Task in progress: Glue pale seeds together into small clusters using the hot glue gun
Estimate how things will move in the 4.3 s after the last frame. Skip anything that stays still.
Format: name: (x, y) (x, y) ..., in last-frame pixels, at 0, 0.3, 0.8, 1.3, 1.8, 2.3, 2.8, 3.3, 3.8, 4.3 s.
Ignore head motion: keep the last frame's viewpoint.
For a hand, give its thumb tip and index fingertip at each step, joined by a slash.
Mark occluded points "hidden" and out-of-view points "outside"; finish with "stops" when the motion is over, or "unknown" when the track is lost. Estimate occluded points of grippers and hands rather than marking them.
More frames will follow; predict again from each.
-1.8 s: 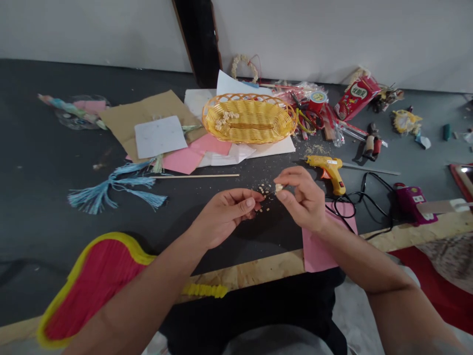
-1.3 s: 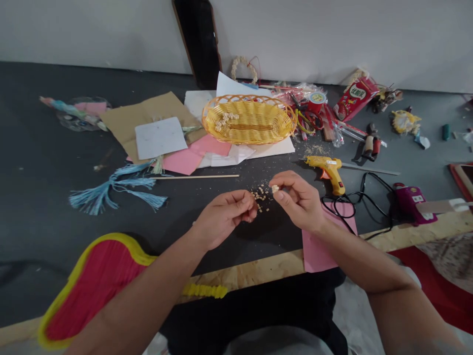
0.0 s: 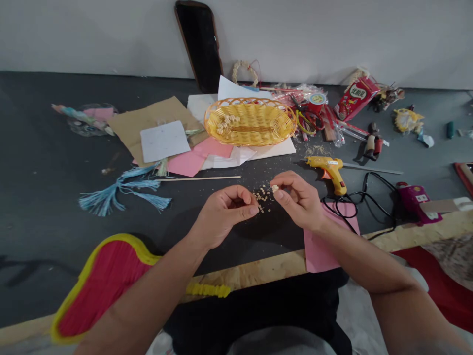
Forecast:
small pale seed cluster: (275, 188) (272, 194) (262, 204) (260, 204) (263, 203) (263, 205) (263, 207) (262, 203) stops
left hand: (263, 211)/(251, 206) (263, 209)/(260, 206) (264, 207)/(264, 207) (263, 205)/(262, 204) (264, 205)/(259, 212) (264, 208)/(261, 209) (264, 210)/(261, 212) (263, 207)/(263, 200) (264, 206)/(263, 203) (265, 206)/(262, 207)
right hand: (276, 193)/(270, 187) (271, 200)/(267, 192) (262, 212)/(257, 200) (262, 209)/(260, 204) (264, 209)/(260, 200) (262, 210)/(260, 203) (262, 210)/(259, 205) (264, 206)/(258, 201) (268, 203)/(262, 204) (268, 203)/(264, 206)

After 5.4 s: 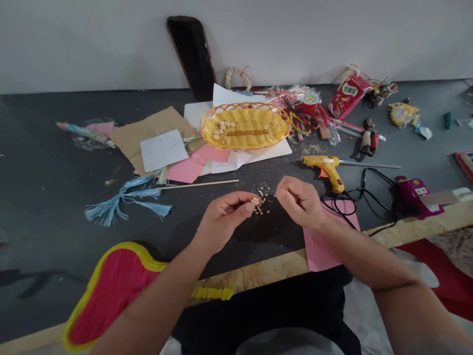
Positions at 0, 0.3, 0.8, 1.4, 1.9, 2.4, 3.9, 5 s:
small pale seed cluster: (255, 201) (260, 207) stops
left hand: (256, 204)/(259, 201) (261, 211)/(262, 207) (261, 212)/(258, 213) (261, 210)/(259, 210) (261, 211)/(260, 209) (262, 211)/(259, 209) (260, 210)/(260, 205) (260, 209)/(256, 213)
right hand: (277, 192)/(280, 202) (261, 211)/(255, 203) (261, 210)/(256, 207) (263, 211)/(258, 206) (263, 211)/(259, 206) (263, 211)/(258, 207) (263, 210)/(258, 205) (261, 214)/(255, 207)

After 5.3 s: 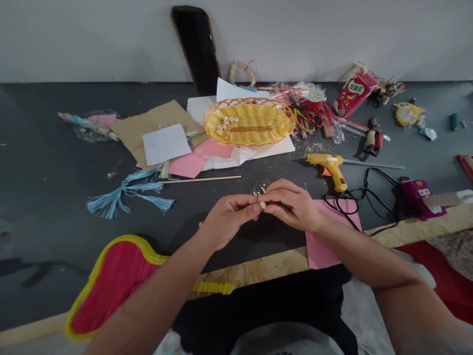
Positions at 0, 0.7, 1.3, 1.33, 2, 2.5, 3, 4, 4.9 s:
small pale seed cluster: (262, 204) (263, 202) (263, 203) (263, 203) (262, 202) (266, 193) (270, 185) (241, 115) (241, 118)
left hand: (265, 206)/(264, 211) (263, 204)/(261, 207) (263, 204)/(261, 208) (263, 204)/(261, 207) (263, 203)/(261, 205) (270, 211)/(264, 214) (251, 189)/(248, 190) (230, 177)/(234, 183) (234, 180)/(237, 186)
right hand: (265, 210)/(258, 202) (265, 206)/(259, 200) (263, 207)/(260, 201) (263, 207)/(260, 201) (263, 208)/(263, 202) (269, 198)/(265, 193) (270, 190)/(266, 184) (245, 118)/(244, 120) (248, 115)/(240, 116)

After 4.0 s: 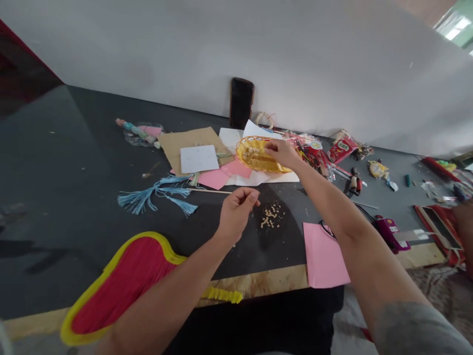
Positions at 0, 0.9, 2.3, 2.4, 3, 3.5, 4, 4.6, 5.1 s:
left hand: (259, 192)/(258, 197) (262, 195)/(261, 200) (263, 196)/(262, 202) (263, 196)/(262, 202) (257, 190)/(258, 196) (259, 191)/(248, 207) (256, 191)/(249, 202) (255, 194)/(249, 171) (262, 201)/(253, 174)
right hand: (267, 151)/(265, 152) (267, 149)/(260, 148) (267, 153)/(265, 153) (267, 152)/(264, 152) (300, 158)/(294, 153) (323, 233)/(316, 227) (323, 223)/(318, 220) (322, 222)/(317, 219) (316, 223)/(313, 215)

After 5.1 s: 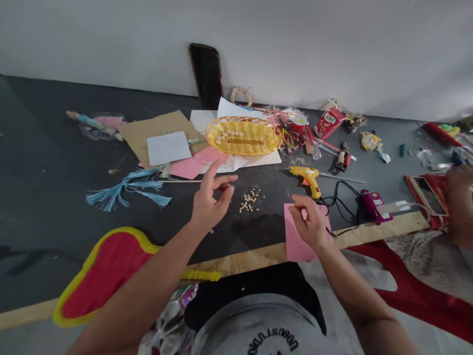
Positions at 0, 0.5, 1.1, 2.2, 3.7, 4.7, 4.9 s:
left hand: (233, 188)/(219, 161) (222, 185)/(218, 160) (222, 179)/(213, 163) (215, 176)/(206, 166) (207, 176)/(202, 167) (212, 170)/(207, 162) (179, 158)/(169, 146)
right hand: (290, 206)/(288, 198) (256, 182)/(253, 185) (293, 195)/(285, 189) (264, 189)/(262, 190) (311, 210)/(310, 206) (290, 233)/(287, 234) (293, 230)/(293, 235)

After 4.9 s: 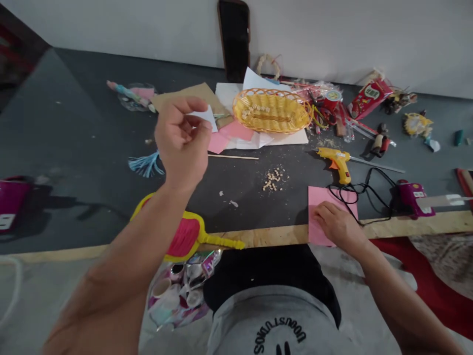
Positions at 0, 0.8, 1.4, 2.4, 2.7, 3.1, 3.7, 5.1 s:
left hand: (211, 125)/(203, 110) (240, 160)/(238, 148) (268, 163)/(261, 168) (259, 163)/(265, 160) (259, 163)/(263, 160) (260, 164)/(265, 162) (261, 164)/(264, 161) (269, 168)/(271, 169)
right hand: (316, 214)/(315, 218) (336, 192)/(322, 188) (334, 224)/(325, 202) (287, 170)/(283, 170) (289, 169)/(285, 174) (282, 168)/(278, 168) (282, 174)/(280, 177) (278, 170)/(273, 174)

